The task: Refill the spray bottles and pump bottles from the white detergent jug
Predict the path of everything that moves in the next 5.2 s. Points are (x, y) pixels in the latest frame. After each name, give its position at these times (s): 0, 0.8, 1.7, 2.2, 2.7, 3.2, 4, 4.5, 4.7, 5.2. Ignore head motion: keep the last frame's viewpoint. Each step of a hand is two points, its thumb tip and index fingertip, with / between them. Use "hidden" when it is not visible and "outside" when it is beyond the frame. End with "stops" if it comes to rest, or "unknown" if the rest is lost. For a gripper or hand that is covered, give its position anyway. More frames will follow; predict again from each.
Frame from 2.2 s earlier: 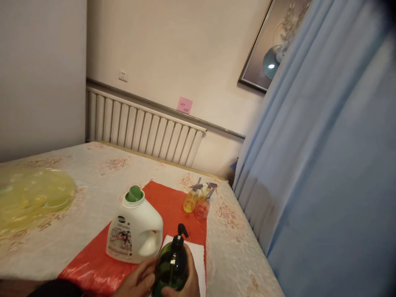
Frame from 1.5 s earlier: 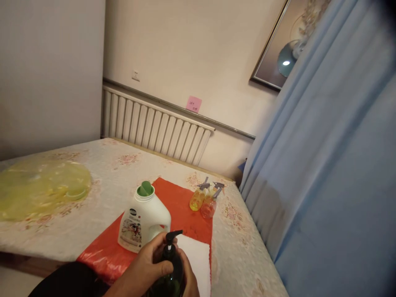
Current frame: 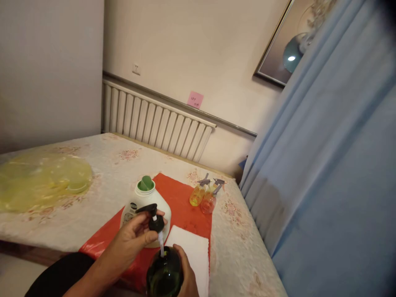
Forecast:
dark green round pump bottle: (165, 274) (165, 276) (179, 219) (167, 185) (163, 182) (163, 182) (160, 180) (158, 179) (157, 179) (154, 178)
black pump head with white tube: hidden (154, 216) (95, 235) (92, 242) (90, 247) stops
right hand: outside/(173, 247) outside/(176, 247) (176, 234)/(184, 201) (168, 198)/(168, 174) (170, 192)/(161, 172) (171, 191)/(161, 172) (170, 185)/(157, 170) (169, 183)/(155, 172) (167, 182)/(154, 171) (161, 181)/(150, 172)

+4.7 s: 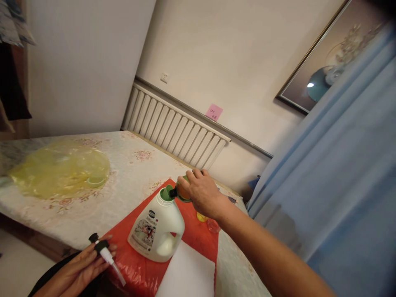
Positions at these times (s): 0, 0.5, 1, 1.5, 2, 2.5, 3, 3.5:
dark green round pump bottle: (184, 191) (182, 189) (181, 189) (180, 189) (180, 189) (190, 205) (192, 247) (191, 255)
black pump head with white tube: (101, 247) (101, 246) (101, 248) (101, 248) (101, 249) (114, 238) (154, 210) (175, 223)
left hand: (98, 250)/(104, 238) (97, 250)/(105, 236) (95, 248)/(108, 241) (95, 245)/(107, 240) (96, 247)/(106, 240) (114, 239)/(118, 228) (157, 213)/(157, 199) (181, 228)/(179, 212)
right hand: (193, 195)/(182, 182) (188, 193)/(179, 182) (187, 192)/(179, 183) (182, 190)/(179, 183) (184, 190)/(179, 182) (190, 219)/(191, 193) (188, 271)/(198, 227) (186, 281)/(197, 234)

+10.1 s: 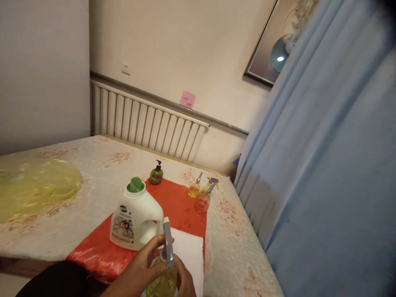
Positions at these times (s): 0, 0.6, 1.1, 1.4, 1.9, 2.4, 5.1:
ribbed yellow-green spray bottle: (162, 279) (163, 281) (161, 282) (161, 283) (162, 284) (162, 282) (159, 182)
grey trigger spray head with tube: (168, 243) (167, 245) (166, 246) (164, 239) (155, 219) (143, 215) hidden
left hand: (168, 263)/(169, 247) (167, 263)/(175, 247) (168, 267)/(175, 249) (167, 261)/(172, 245) (164, 236)/(165, 236) (158, 233)/(161, 230) unknown
right hand: outside/(165, 256) outside/(170, 256) outside/(164, 258) outside/(167, 259) outside/(161, 270) outside/(162, 268) (172, 185)/(161, 170)

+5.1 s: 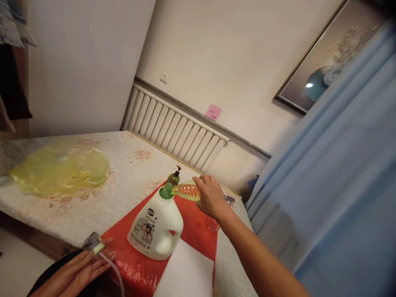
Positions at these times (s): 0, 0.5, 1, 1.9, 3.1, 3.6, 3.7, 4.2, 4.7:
ribbed yellow-green spray bottle: (190, 191) (190, 190) (189, 188) (186, 185) hidden (195, 249) (194, 251) (191, 259) (187, 266)
grey trigger spray head with tube: hidden (94, 243) (94, 243) (94, 243) (112, 210) (145, 204) (151, 205) (176, 227) (181, 233)
right hand: (202, 197)/(193, 180) (203, 195)/(194, 179) (203, 191)/(193, 177) (195, 185)/(186, 174) unknown

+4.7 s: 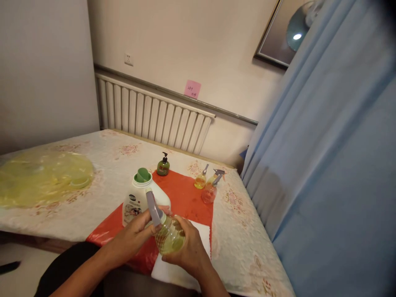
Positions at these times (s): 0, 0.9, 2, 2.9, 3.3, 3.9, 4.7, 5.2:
ribbed yellow-green spray bottle: (170, 236) (169, 244) (169, 247) stops
grey trigger spray head with tube: (154, 210) (163, 203) (164, 203) (167, 204) (170, 204) stops
left hand: (163, 227)/(169, 212) (170, 218)/(171, 209) (166, 216)/(170, 208) (169, 215)/(172, 205) (169, 214)/(172, 206) (170, 216)/(171, 206) stops
right hand: (163, 258)/(170, 220) (161, 264)/(167, 229) (161, 265)/(167, 228) (162, 268)/(168, 230) stops

